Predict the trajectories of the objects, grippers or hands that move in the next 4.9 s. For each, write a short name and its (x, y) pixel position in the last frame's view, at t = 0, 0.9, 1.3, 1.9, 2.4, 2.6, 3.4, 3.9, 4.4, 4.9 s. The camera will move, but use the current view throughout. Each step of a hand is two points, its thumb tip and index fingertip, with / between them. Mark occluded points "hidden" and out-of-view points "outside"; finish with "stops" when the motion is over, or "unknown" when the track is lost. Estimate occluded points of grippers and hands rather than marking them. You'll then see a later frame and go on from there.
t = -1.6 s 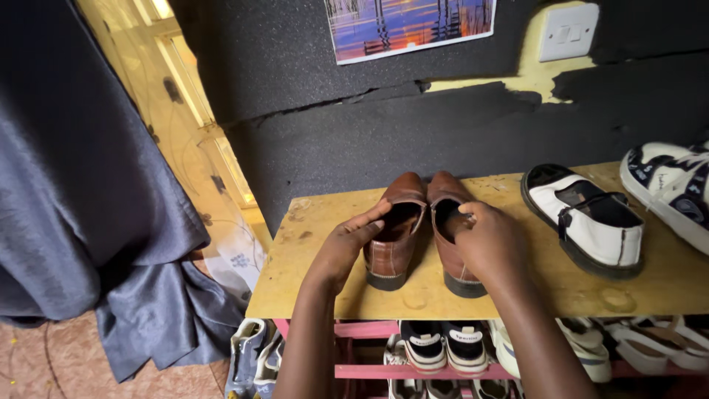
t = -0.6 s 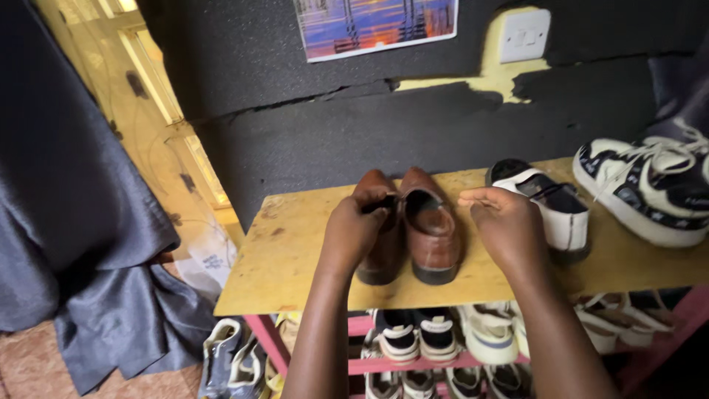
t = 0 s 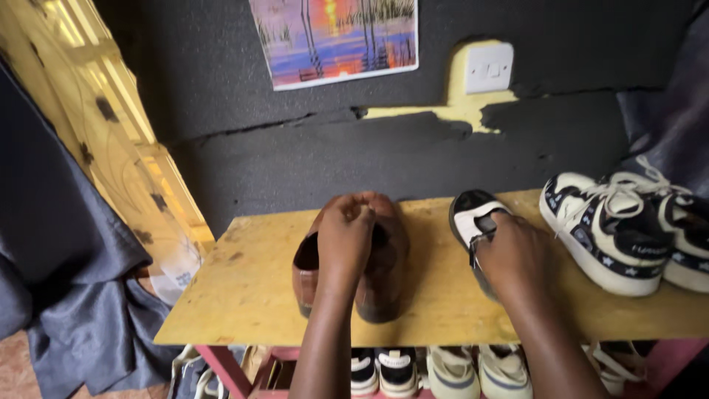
brown leather loafer: (316, 257) (320, 255) (314, 264) (314, 264) (314, 264) (314, 264) (314, 264) (314, 264) (325, 257) (371, 246)
brown leather loafer: (382, 257) (392, 257) (370, 296) (370, 296) (363, 265) (370, 263) (369, 262) (371, 263) (383, 258) (431, 250)
white and black Mary Jane shoe: (483, 233) (484, 228) (418, 189) (306, 193) (246, 227) (256, 243) (267, 251) (254, 255) stops
left hand: (368, 208)/(369, 198) (381, 208)/(385, 199) (405, 206)/(386, 216) (305, 205)/(305, 200) (222, 219)/(234, 227) (236, 234)/(246, 243) (257, 246)/(247, 255) (248, 230)/(230, 222) (315, 243)/(306, 227) (351, 231)/(356, 221)
right hand: (485, 235)/(494, 216) (477, 242)/(482, 230) (430, 216)/(438, 201) (311, 232)/(315, 215) (330, 226)/(353, 218) (344, 235)/(368, 225) (353, 248)/(366, 241) (365, 245)/(373, 234) (394, 251)/(404, 240) (448, 237)/(451, 229)

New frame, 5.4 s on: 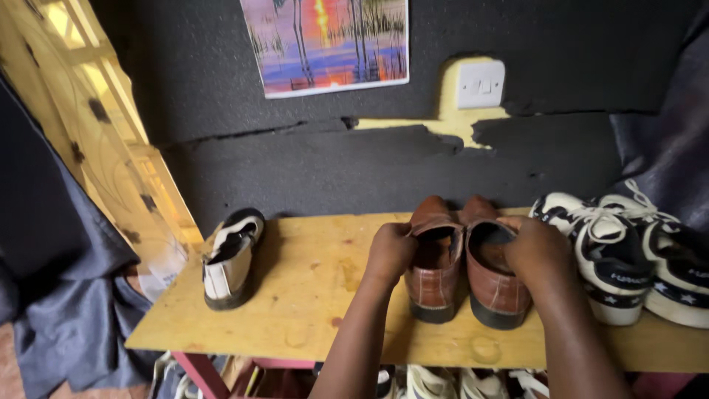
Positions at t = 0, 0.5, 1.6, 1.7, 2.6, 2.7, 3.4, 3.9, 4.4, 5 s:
brown leather loafer: (434, 257) (447, 259) (456, 257) (458, 257) (458, 255) (461, 254) (466, 241) stops
brown leather loafer: (492, 260) (504, 260) (517, 261) (519, 262) (523, 257) (523, 258) (419, 241) stops
left hand: (411, 239)/(415, 228) (428, 241)/(430, 245) (435, 240)/(430, 236) (438, 239)/(430, 230) (445, 240)/(439, 232) (446, 248)/(441, 238) (329, 256)/(339, 249) (197, 276)/(214, 272) (147, 305)/(164, 297) (178, 336)/(178, 363)
right hand: (507, 244)/(500, 221) (517, 244)/(514, 222) (527, 243)/(521, 207) (501, 244)/(494, 217) (484, 252)/(480, 247) (485, 254)/(480, 246) (354, 265)/(353, 254) (234, 306)/(234, 297) (202, 327)/(207, 321) (258, 370)/(264, 349)

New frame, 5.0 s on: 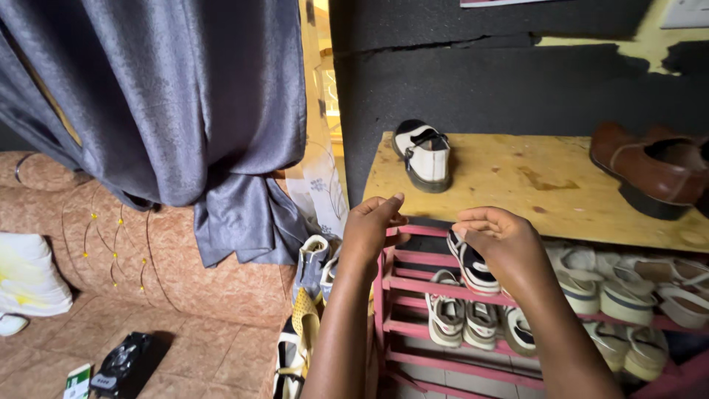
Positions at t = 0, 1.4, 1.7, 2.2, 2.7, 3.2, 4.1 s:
white and black Mary Jane shoe: (288, 360) (288, 360) (288, 360) (288, 360) (296, 336) (296, 340) (260, 286)
left hand: (398, 195)/(395, 217) (250, 283)/(256, 283) (262, 297)/(268, 298) (292, 323)/(294, 319) (297, 329)/(296, 326) (281, 332)/(282, 331) (252, 286)/(248, 281)
right hand: (465, 230)/(460, 220) (331, 283)/(330, 277) (327, 295)/(325, 291) (327, 303)/(326, 303) (322, 297)/(321, 300) (327, 287)/(320, 294) (303, 289)/(306, 294)

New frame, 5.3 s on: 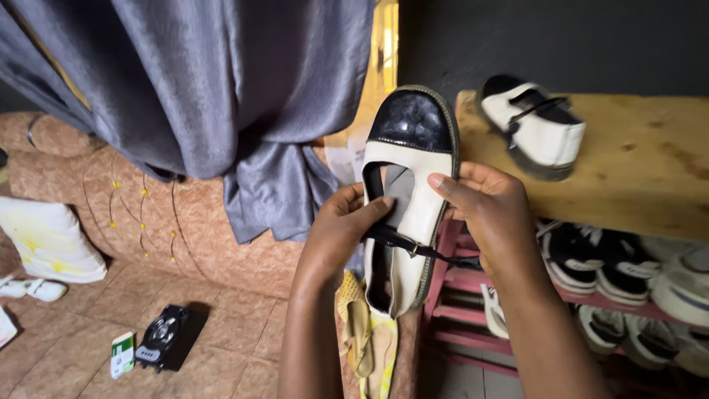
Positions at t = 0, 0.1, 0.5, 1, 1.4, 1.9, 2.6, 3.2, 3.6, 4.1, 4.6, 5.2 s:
white and black Mary Jane shoe: (407, 199) (462, 199) outside outside outside outside outside (705, 150) (689, 162) (707, 159) outside outside
left hand: (389, 198)/(391, 191) (412, 201)/(416, 190) (541, 198)/(548, 178) (674, 197)/(677, 160) (697, 199)/(698, 170) outside/(656, 134) (595, 165)/(608, 140) (590, 167)/(589, 153) (597, 171)/(579, 147) (607, 169)/(587, 151) (644, 156)/(642, 143) (640, 168)/(636, 162)
right hand: (435, 177)/(431, 168) (470, 173)/(463, 164) (655, 161)/(624, 152) outside outside outside (693, 147)/(677, 158) (641, 158)/(644, 176) (621, 165)/(625, 181) (625, 163)/(635, 182) (652, 164)/(634, 157) (648, 175)/(632, 166)

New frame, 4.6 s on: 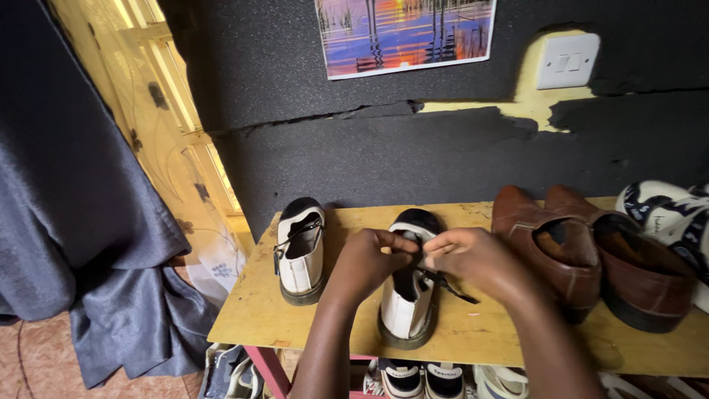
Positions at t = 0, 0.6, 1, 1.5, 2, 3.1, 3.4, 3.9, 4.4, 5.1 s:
left hand: (410, 261)/(413, 247) (411, 271)/(413, 263) (420, 272)/(421, 262) (418, 268)/(419, 266) (414, 265)/(413, 268) (419, 275)/(427, 264) (424, 277)/(429, 268) (424, 276)/(424, 268) (421, 272)/(418, 268) (411, 270)/(412, 269)
right hand: (429, 263)/(426, 253) (431, 270)/(426, 260) (436, 277)/(430, 272) (431, 279)/(429, 274) (426, 278)/(427, 276) (443, 268)/(439, 273) (444, 252)/(435, 254) (439, 258)/(437, 240) (440, 270)/(436, 273) (427, 267)/(430, 274)

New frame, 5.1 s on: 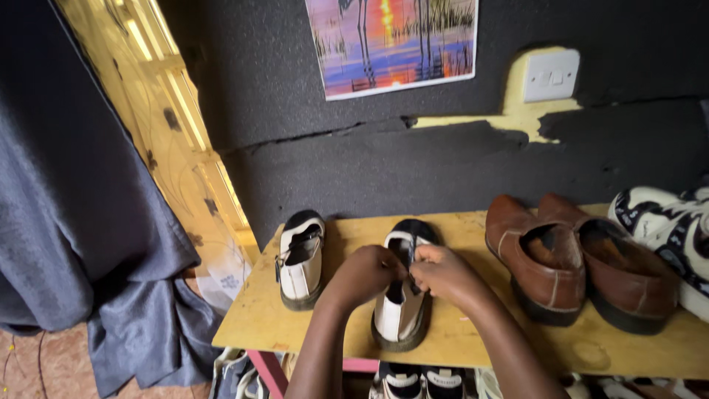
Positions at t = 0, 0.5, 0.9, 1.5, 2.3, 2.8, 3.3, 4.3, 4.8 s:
left hand: (398, 276)/(400, 275) (391, 273)/(395, 274) (393, 273)/(396, 275) (375, 254)/(381, 259) (372, 245)/(378, 244) (391, 268)/(390, 260) (373, 253)/(380, 257) (373, 256)/(376, 261) (374, 257)/(374, 262)
right hand: (414, 273)/(417, 280) (406, 283)/(412, 283) (412, 276)/(414, 281) (421, 273)/(421, 274) (402, 238)/(397, 232) (429, 221)/(421, 218) (407, 241)/(402, 230) (383, 255)/(384, 259) (381, 256)/(382, 259)

